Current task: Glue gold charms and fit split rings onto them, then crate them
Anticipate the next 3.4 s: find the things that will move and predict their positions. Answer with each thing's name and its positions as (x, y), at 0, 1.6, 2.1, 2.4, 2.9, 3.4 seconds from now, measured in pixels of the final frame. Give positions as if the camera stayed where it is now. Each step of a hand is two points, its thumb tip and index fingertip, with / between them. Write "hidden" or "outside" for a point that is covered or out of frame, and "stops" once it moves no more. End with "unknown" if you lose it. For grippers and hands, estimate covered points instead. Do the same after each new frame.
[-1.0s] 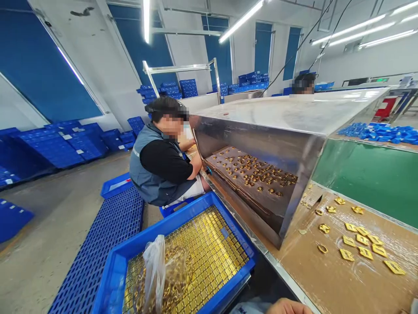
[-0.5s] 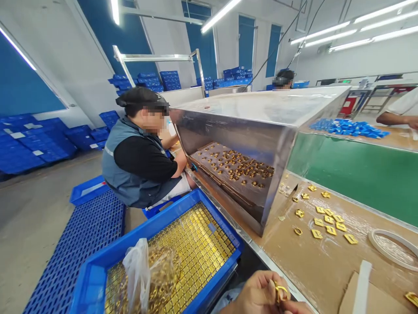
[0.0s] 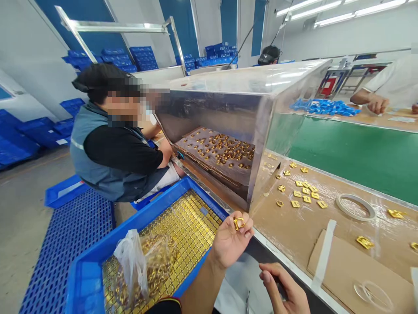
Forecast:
gold square charm with ring: (238, 224) (260, 250) (261, 257) (260, 255) (256, 260) (266, 277)
left hand: (234, 219)/(234, 228) (258, 249)/(260, 257) (263, 259)/(255, 262) (263, 257)/(253, 262) (261, 265)/(250, 265) (266, 274)/(268, 282)

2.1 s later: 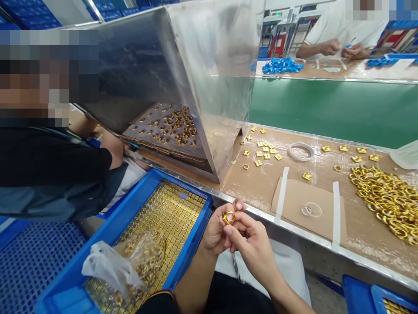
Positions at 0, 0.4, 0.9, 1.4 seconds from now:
gold square charm with ring: (228, 218) (226, 217) (222, 223) (232, 233)
left hand: (226, 220)/(225, 223) (225, 218)/(224, 224) (223, 226)/(220, 228) (232, 230)/(235, 235)
right hand: (221, 223)/(219, 226) (220, 222)/(218, 226) (216, 229)/(216, 228) (227, 243)/(228, 235)

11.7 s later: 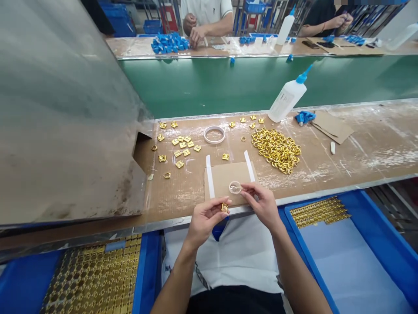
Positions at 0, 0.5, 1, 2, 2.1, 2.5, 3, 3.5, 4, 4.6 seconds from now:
gold square charm with ring: (225, 208) (224, 202) (226, 199) (229, 199) stops
thin glue applicator stick: (241, 188) (238, 184) (240, 183) (237, 197) stops
left hand: (229, 214)/(229, 200) (227, 206)/(227, 199) (227, 203)/(228, 196) (230, 201)/(233, 197) stops
right hand: (241, 191)/(238, 188) (240, 183)/(235, 185) (243, 181)/(238, 184) (242, 197)/(237, 196) (241, 196)/(237, 197) (239, 197)/(234, 198) stops

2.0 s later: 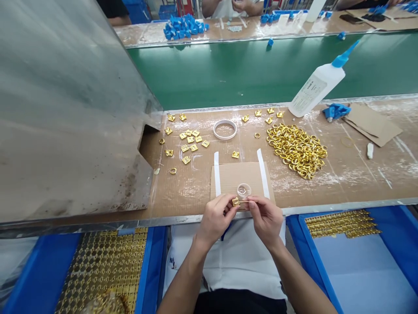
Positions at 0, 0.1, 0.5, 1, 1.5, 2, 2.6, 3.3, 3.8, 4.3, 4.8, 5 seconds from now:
thin glue applicator stick: (245, 201) (245, 201) (243, 201) (244, 202) (243, 202) (244, 202) (244, 203) (245, 204) (255, 190) (248, 191) stops
right hand: (251, 202)/(245, 200) (250, 202)/(245, 201) (248, 202)/(242, 202) (248, 203)/(243, 202) (247, 203)/(242, 203) (248, 203)/(241, 203) (249, 204)/(241, 203) (249, 204)/(241, 204) (261, 192)/(254, 193) (254, 190)/(244, 190) stops

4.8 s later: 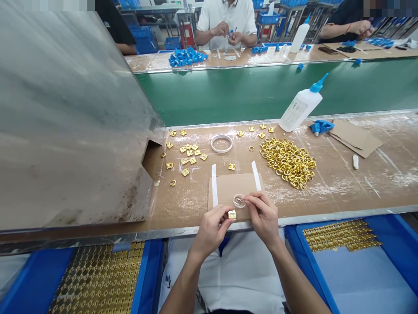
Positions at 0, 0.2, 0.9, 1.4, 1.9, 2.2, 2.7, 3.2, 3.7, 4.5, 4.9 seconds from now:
thin glue applicator stick: (244, 201) (243, 200) (247, 200) (248, 199) (248, 209) (244, 211) stops
right hand: (248, 199)/(240, 200) (249, 199)/(241, 199) (252, 199)/(245, 200) (254, 198)/(248, 198) (256, 206)/(251, 204) (249, 212)/(243, 210) (246, 213)/(239, 211) stops

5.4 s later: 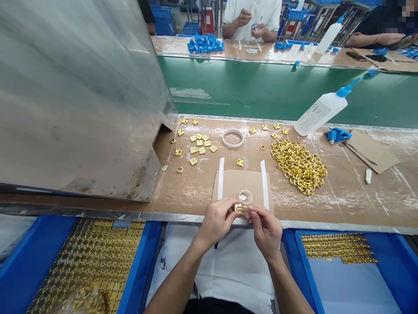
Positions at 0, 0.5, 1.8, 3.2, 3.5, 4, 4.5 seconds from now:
thin glue applicator stick: (247, 209) (247, 210) (247, 211) (252, 197) (253, 198) (248, 208) (247, 209)
right hand: (251, 212)/(246, 209) (253, 213)/(246, 210) (252, 213)/(245, 210) (258, 197)/(251, 197) (262, 199)/(254, 198) (256, 212)/(249, 209) (253, 211)/(244, 209)

